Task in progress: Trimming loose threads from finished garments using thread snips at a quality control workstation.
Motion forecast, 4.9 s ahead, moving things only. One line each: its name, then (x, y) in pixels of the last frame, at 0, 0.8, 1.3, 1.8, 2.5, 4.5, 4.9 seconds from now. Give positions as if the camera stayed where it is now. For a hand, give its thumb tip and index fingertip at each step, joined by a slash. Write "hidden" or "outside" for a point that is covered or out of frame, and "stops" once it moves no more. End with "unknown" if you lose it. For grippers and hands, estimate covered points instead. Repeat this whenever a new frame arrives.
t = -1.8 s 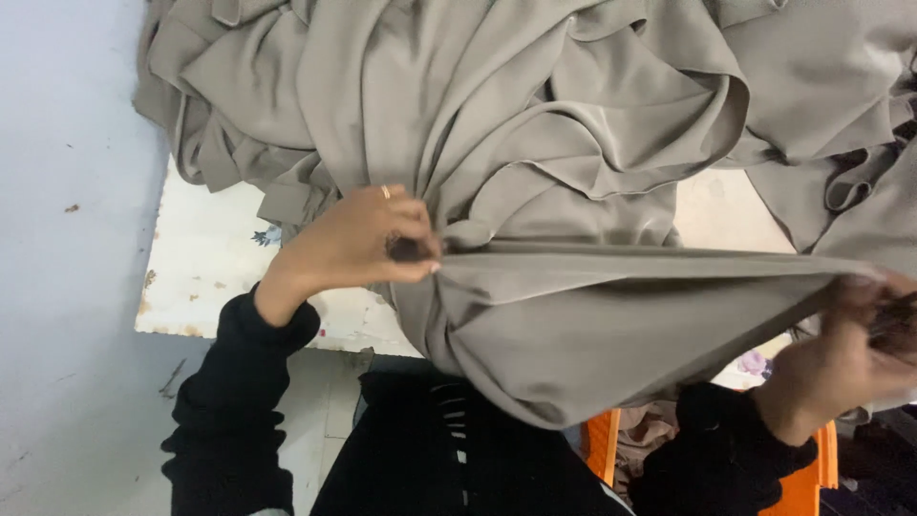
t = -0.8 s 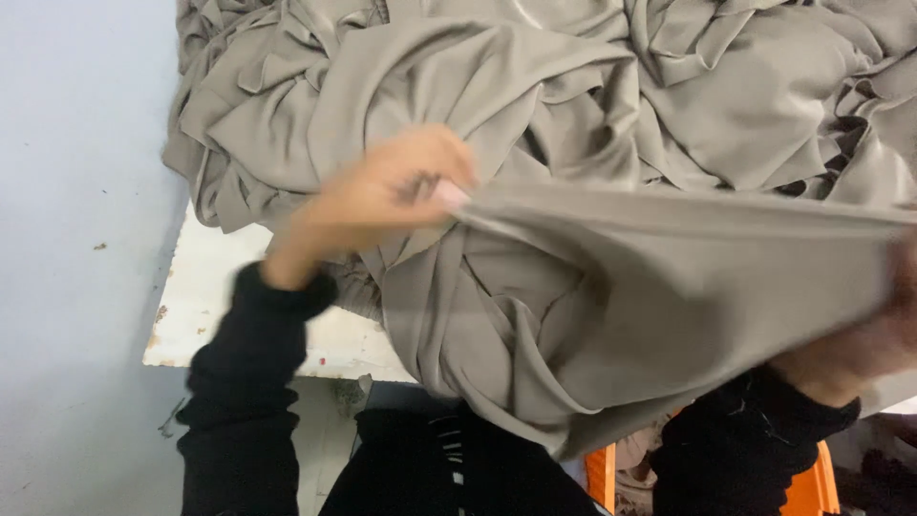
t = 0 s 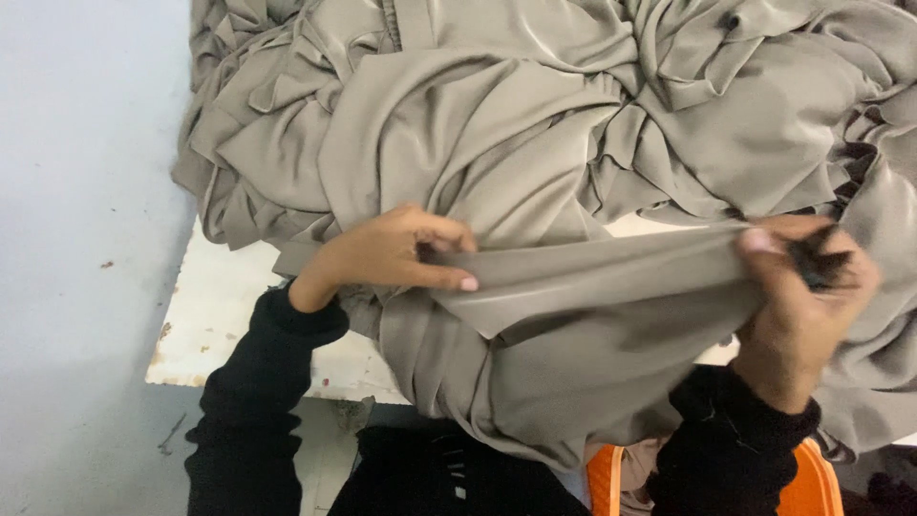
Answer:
taupe garment with elastic waistband: (545, 280) (517, 249) (542, 270) (512, 273) (512, 278) (521, 324) (524, 291)
teal and black thread snips: (817, 261) (581, 304) (664, 274) (742, 245) (760, 132) (504, 286) (514, 342)
left hand: (473, 286)/(461, 281) (517, 308)/(530, 294) (425, 161)/(438, 156) (392, 201)/(407, 198) (387, 278)/(396, 265) (503, 360)/(505, 337) (518, 372)/(531, 358)
right hand: (741, 237)/(761, 240) (547, 314)/(540, 291) (892, 316)/(830, 320) (713, 224)/(711, 217) (704, 128)/(721, 143) (496, 314)/(485, 304) unknown

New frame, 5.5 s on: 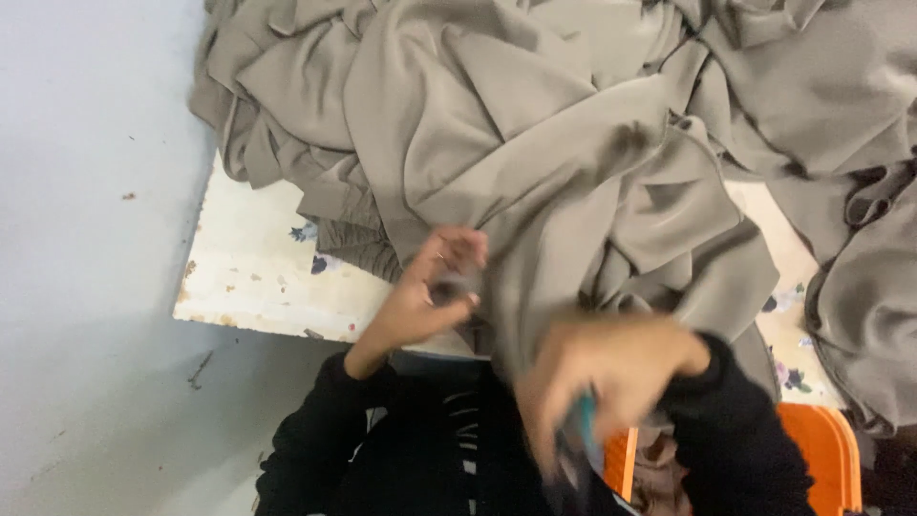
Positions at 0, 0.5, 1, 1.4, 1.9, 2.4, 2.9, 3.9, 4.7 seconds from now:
taupe garment with elastic waistband: (573, 229) (560, 248) (538, 280) (523, 316) (540, 328) (543, 338) (534, 333) (542, 317) (548, 334)
teal and black thread snips: (580, 430) (544, 345) (627, 174) (646, 235) (664, 232) (636, 264) (628, 279) (648, 289) (609, 347)
left hand: (482, 302)/(482, 237) (486, 190)/(468, 117) (472, 227)/(453, 201) (570, 233)/(612, 129) (570, 253)/(543, 237) (559, 281)/(534, 254) (549, 276)/(530, 252) (548, 250)/(528, 234) (516, 304)/(523, 328)
right hand: (565, 450)/(540, 443) (559, 354)/(527, 323) (593, 171)/(612, 146) (606, 247)/(594, 223) (619, 238)/(634, 209) (600, 270)/(608, 246) (598, 278)/(609, 260) (606, 295)/(627, 264) (603, 334)/(598, 306)

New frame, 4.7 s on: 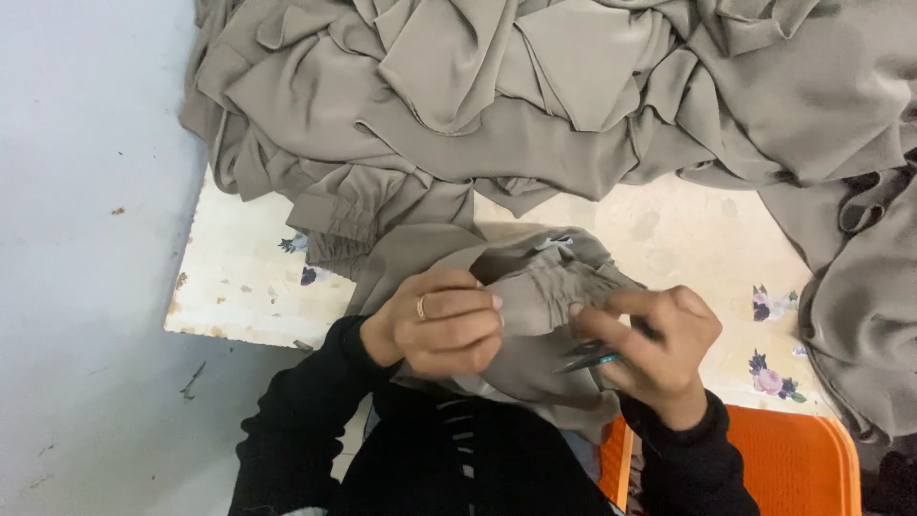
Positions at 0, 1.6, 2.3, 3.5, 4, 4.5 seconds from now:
taupe garment with elastic waistband: (530, 344) (577, 315) (569, 300) (531, 329) (507, 320) (510, 307)
teal and black thread snips: (593, 355) outside (896, 238) (607, 271) (566, 293) (564, 300)
left hand: (494, 316)/(504, 338) (494, 275)/(509, 233) (500, 277)/(519, 209) (530, 270)/(528, 250) (493, 260)/(491, 236) (493, 301)/(502, 327)
right hand: (587, 343)/(583, 314) (866, 224)/(875, 230) (820, 218)/(838, 225) (573, 265)/(593, 244) (565, 276)/(560, 261) (534, 306)/(533, 321)

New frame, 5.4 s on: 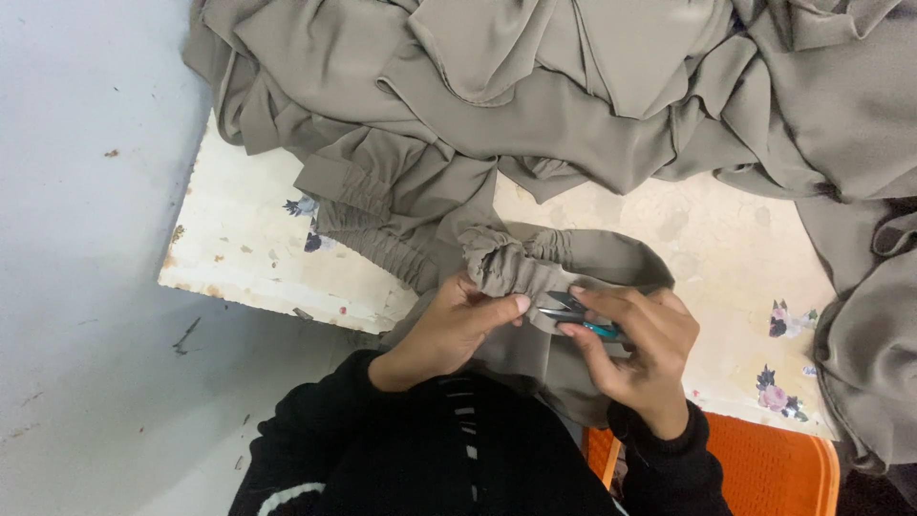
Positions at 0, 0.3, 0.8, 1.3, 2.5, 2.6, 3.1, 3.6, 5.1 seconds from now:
taupe garment with elastic waistband: (533, 327) (531, 331) (533, 333) (537, 332) (527, 316) (522, 308) (504, 288) (513, 291) (506, 281)
teal and black thread snips: (585, 318) (582, 322) (599, 332) (589, 322) (602, 325) (569, 327) (557, 357) (603, 328) (551, 330)
left hand: (525, 307)/(529, 300) (523, 310)/(524, 308) (530, 307)/(532, 303) (523, 322)/(531, 307) (482, 290)/(501, 296) (465, 258)/(499, 271) (510, 316)/(487, 255) (509, 317)/(494, 253) (506, 313)/(496, 267)
right hand: (556, 318)/(572, 297) (561, 319)/(565, 310) (572, 331)/(581, 320) (562, 317)/(578, 297) (538, 355)/(589, 290) (553, 329)/(566, 307) (534, 350)/(550, 333) (548, 327)/(588, 291) (537, 325)/(546, 320)

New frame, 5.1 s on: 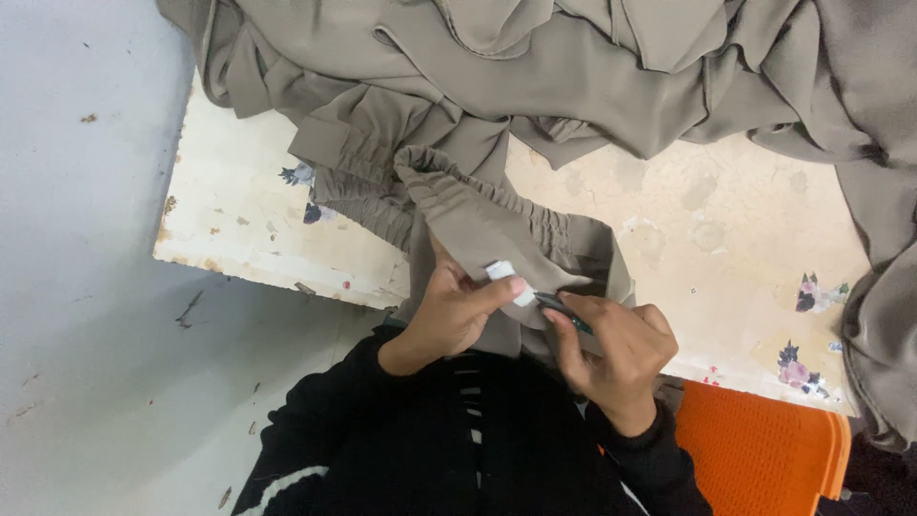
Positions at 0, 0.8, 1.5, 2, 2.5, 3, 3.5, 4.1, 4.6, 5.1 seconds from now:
taupe garment with elastic waistband: (516, 258) (519, 258) (518, 256) (510, 295) (533, 280) (527, 319) (526, 325) (525, 297) (515, 261) (529, 288)
teal and black thread snips: (565, 311) (549, 295) (548, 296) (599, 242) (687, 212) (570, 312) (545, 315) (642, 262) (665, 227) (652, 239)
left hand: (516, 291)/(506, 243) (515, 286)/(485, 250) (516, 285)/(493, 235) (424, 276)/(458, 258) (471, 283)/(474, 226) (505, 301)/(498, 303) (508, 302)/(501, 304) (482, 279)/(499, 227) (403, 162)/(424, 129) (540, 224)/(535, 125)
right hand: (549, 306)/(559, 301) (550, 303)/(571, 292) (550, 306)/(574, 292) (525, 251)/(573, 152) (643, 204)/(661, 179) (545, 327)/(554, 307) (544, 321)/(556, 318) (567, 280)/(582, 249) (628, 228)/(623, 226) (606, 236)/(596, 234)

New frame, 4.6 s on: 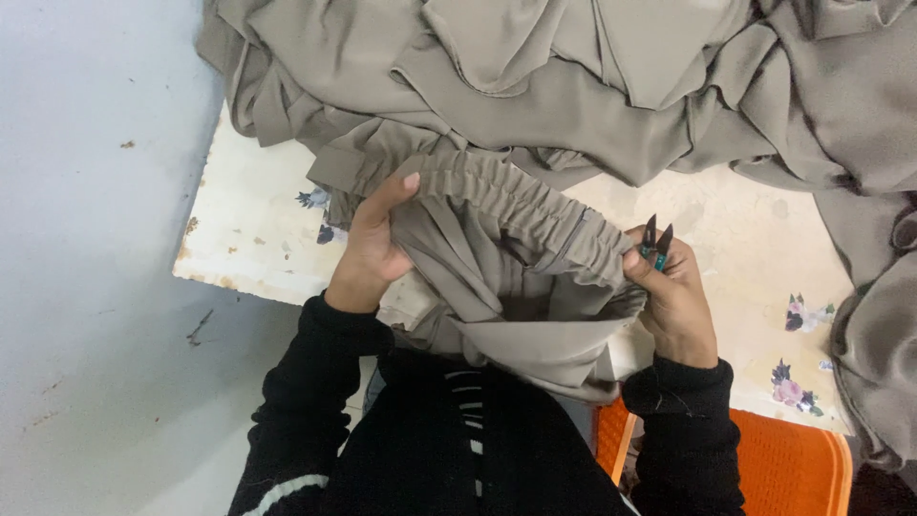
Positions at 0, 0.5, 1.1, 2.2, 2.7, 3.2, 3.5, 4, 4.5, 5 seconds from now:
taupe garment with elastic waistband: (516, 280) (529, 302) (530, 334) (526, 337) (527, 332) (527, 336) (527, 336) (527, 338) stops
teal and black thread snips: (655, 247) (643, 256) (612, 292) (613, 323) (604, 323) (583, 323) (598, 327) (586, 330) (637, 334) (613, 333)
left hand: (411, 187)/(430, 158) (539, 240)/(534, 152) (570, 295)/(577, 276) (539, 274)/(557, 270) (540, 269)/(559, 260) (545, 274)/(565, 269) (547, 273)/(567, 266) (551, 279)/(570, 274) (555, 292)/(560, 280) (559, 312)/(551, 296)
right hand: (620, 248)/(616, 246) (600, 254)/(591, 252) (563, 279)/(566, 262) (594, 331)/(602, 310) (589, 323)/(598, 310) (585, 328)/(595, 315) (601, 328)/(613, 315) (590, 336)/(597, 320) (616, 336)/(638, 309) (598, 323)/(610, 320)

